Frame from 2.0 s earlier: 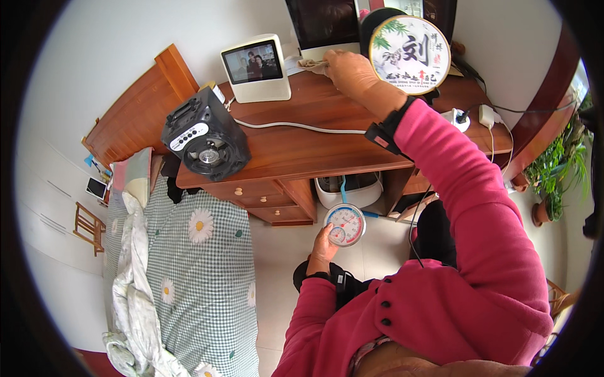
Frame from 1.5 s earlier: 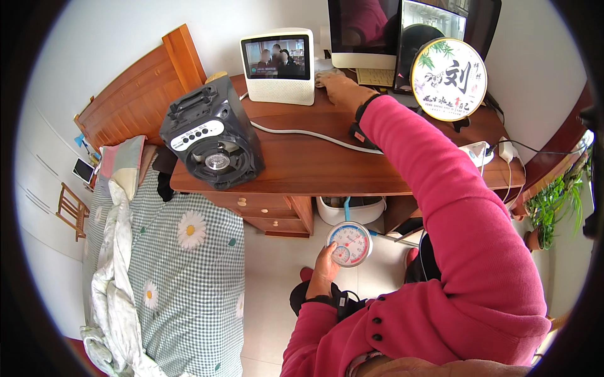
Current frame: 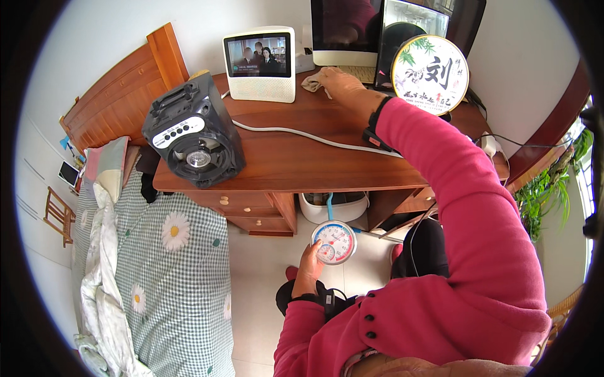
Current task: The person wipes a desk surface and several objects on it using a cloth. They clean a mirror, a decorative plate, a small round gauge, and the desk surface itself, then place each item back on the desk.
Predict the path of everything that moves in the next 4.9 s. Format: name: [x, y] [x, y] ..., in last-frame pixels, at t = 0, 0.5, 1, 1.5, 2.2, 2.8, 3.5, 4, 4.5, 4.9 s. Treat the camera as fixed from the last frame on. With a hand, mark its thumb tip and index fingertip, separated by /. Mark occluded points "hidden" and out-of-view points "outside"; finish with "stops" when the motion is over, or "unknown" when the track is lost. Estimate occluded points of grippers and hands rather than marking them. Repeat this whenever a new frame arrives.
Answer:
beige wiping cloth: [314, 83] [335, 99] [358, 105] [338, 73] [305, 86] [307, 110] [321, 94] [369, 143] [309, 79] [304, 89]
right hand: [329, 85]/[320, 79] [346, 115]/[347, 109] [376, 110]/[366, 109] [352, 79]/[346, 74] [318, 93]/[303, 90] [323, 119]/[315, 119] [332, 100]/[320, 97] [379, 135]/[371, 140] [324, 84]/[316, 76] [308, 86]/[299, 87]

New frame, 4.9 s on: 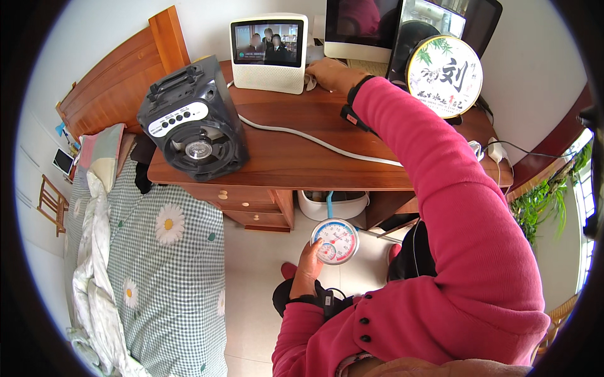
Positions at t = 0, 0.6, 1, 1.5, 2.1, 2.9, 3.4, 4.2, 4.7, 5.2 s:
beige wiping cloth: [311, 81] [336, 128] [361, 110] [344, 75] [373, 129] [427, 154] [427, 148] [418, 168] [443, 161] [440, 128]
small round dial gauge: [335, 241] [332, 241] [284, 184] [268, 103] [275, 108] [326, 102] [346, 56] [337, 67] [336, 67] [330, 67]
thick white power strip cord: [321, 142] [321, 142] [321, 142] [341, 153] [348, 152] [363, 143] [392, 106] [387, 114] [383, 113] [376, 111]
left hand: [319, 240]/[323, 234] [316, 239]/[320, 232] [260, 202]/[263, 177] [253, 108]/[245, 103] [256, 112]/[258, 102] [306, 102]/[309, 94] [328, 53]/[331, 45] [319, 64]/[324, 57] [320, 66]/[322, 57] [312, 65]/[317, 57]
right hand: [315, 78]/[306, 78] [349, 119]/[330, 118] [379, 111]/[364, 103] [361, 82]/[349, 76] [390, 123]/[376, 120] [437, 155]/[426, 145] [437, 159]/[439, 144] [427, 184]/[420, 178] [452, 183]/[449, 171] [452, 134]/[447, 125]

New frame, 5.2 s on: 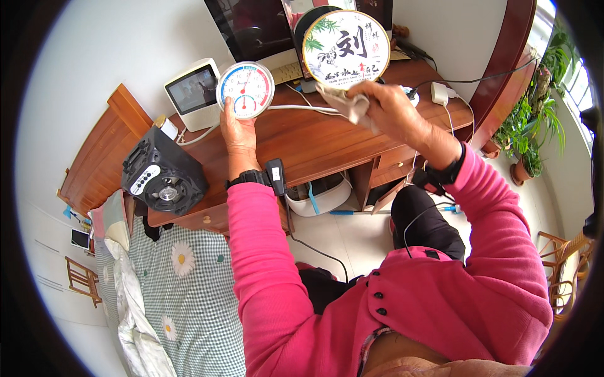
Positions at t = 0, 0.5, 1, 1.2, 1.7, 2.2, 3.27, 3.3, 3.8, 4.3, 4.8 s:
beige wiping cloth: [344, 103] [293, 83] [289, 103] [292, 106] [338, 89] [318, 113] [251, 93] [249, 94] [246, 110] [244, 137] [274, 116]
small round dial gauge: [245, 90] [229, 112] [219, 120] [220, 119] [222, 117] [221, 119] [203, 131] [203, 132] [206, 131] stops
thick white power strip cord: [304, 107] [298, 127] [286, 135] [289, 133] [293, 133] [292, 134] [273, 143] [270, 143] [267, 144] [268, 145] [273, 142]
left hand: [228, 97]/[234, 86] [211, 121]/[219, 113] [201, 130]/[207, 126] [205, 128]/[207, 125] [206, 125]/[209, 122] [205, 126]/[208, 122] [191, 145]/[198, 137] [190, 145]/[198, 138] [193, 145]/[198, 138] [192, 144]/[199, 136] [195, 139]/[197, 132]
right hand: [360, 103]/[351, 97] [306, 85]/[301, 80] [293, 104]/[293, 102] [301, 107]/[299, 107] [339, 85]/[338, 85] [332, 109]/[325, 112] [264, 95]/[259, 92] [261, 95]/[256, 93] [248, 107]/[243, 106] [250, 133]/[241, 138] [278, 113]/[276, 118]

